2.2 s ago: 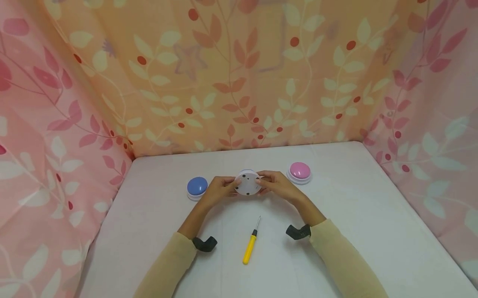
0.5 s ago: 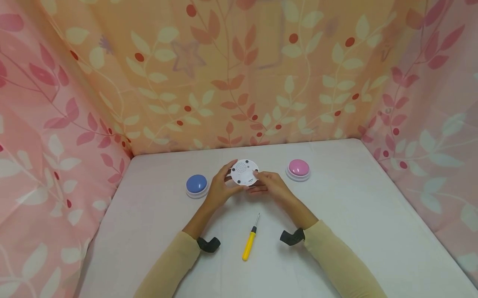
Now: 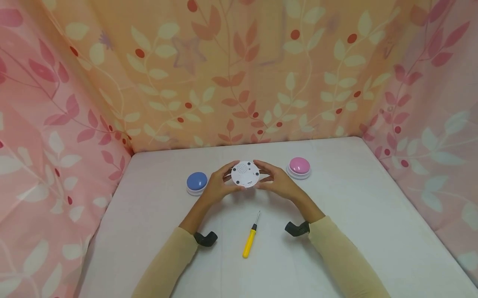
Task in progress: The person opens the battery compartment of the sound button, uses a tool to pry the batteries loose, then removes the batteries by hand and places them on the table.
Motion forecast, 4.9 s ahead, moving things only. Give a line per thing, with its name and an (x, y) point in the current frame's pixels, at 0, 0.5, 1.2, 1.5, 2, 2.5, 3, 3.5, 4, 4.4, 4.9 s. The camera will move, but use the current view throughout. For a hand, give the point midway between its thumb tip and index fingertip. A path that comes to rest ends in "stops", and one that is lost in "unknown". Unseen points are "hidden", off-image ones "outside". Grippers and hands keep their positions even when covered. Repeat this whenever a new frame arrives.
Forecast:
blue sound button with white base: (245, 174) (249, 181) (247, 184) stops
white battery cover: (248, 180) (251, 187) (248, 189) (249, 190) (249, 191) (247, 191) stops
left hand: (241, 175) (244, 182) (242, 186) stops
right hand: (252, 173) (253, 182) (251, 186) (251, 186) (251, 186) (248, 191) stops

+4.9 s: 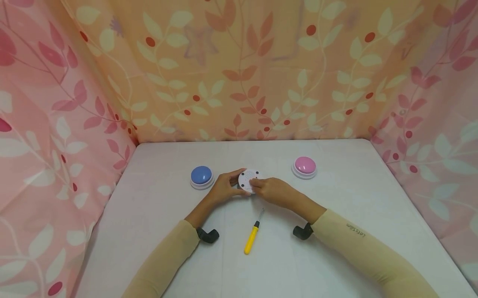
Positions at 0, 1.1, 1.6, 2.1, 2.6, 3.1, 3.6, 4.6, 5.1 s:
white battery cover: (250, 186) (250, 186) (250, 185) (249, 185) (249, 182) (249, 179) (250, 179) (252, 177) (259, 176)
right hand: (255, 190) (252, 189) (252, 188) (252, 188) (251, 185) (252, 183) (252, 184) (252, 180) (263, 176)

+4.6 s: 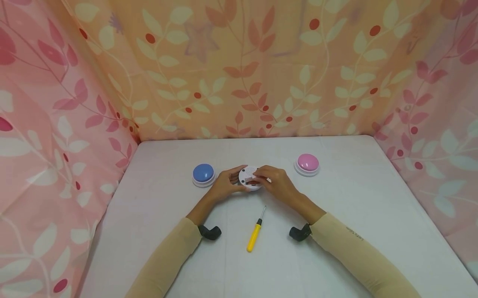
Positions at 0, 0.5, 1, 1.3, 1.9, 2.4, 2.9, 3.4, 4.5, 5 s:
white battery cover: (255, 175) (262, 174) (270, 176) (272, 176) (276, 179) stops
right hand: (254, 179) (265, 174) (273, 173) (275, 173) (279, 177) (279, 179) (280, 173) (257, 214) (252, 232) (256, 230)

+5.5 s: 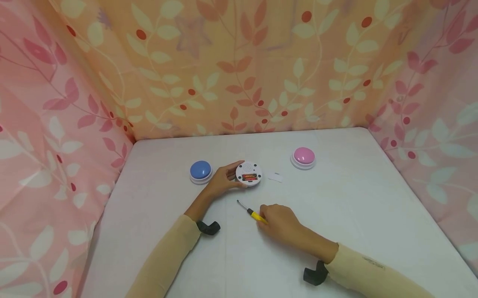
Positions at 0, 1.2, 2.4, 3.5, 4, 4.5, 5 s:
yellow-handled screwdriver: (256, 216) (274, 178) (268, 168) (267, 168) (272, 165) (273, 168) (269, 168)
right hand: (258, 223) (278, 184) (267, 170) (266, 170) (272, 165) (273, 167) (268, 168)

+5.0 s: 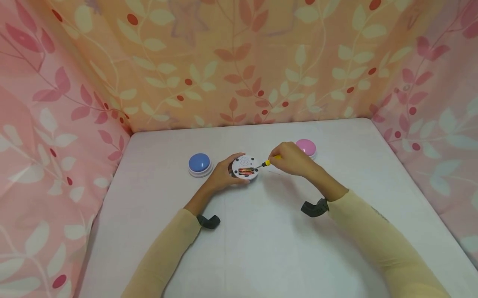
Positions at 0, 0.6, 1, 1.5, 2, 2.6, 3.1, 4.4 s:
right hand: (268, 161) (270, 159) (273, 158) (275, 159) (277, 161) (277, 160) (279, 157) (271, 160)

